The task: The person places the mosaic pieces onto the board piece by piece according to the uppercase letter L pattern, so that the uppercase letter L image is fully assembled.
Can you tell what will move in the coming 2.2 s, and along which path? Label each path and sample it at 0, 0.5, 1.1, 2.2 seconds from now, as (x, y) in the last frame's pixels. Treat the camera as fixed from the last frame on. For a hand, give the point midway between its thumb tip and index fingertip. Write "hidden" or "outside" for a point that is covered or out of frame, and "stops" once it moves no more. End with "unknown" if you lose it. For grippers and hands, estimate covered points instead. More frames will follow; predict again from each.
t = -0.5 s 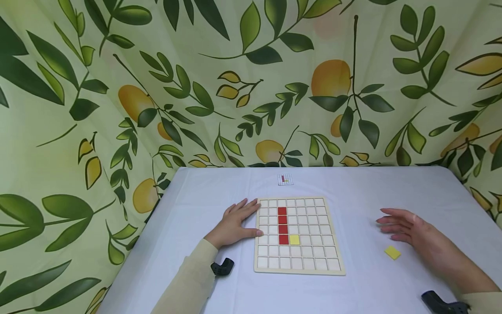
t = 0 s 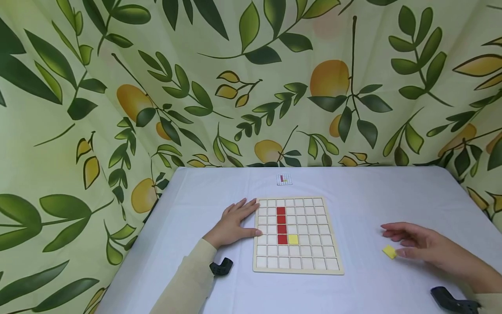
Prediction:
yellow square mosaic tile: (389, 252) (388, 250) (382, 244) (319, 236)
right hand: (393, 240) (394, 253) (387, 245) (322, 236)

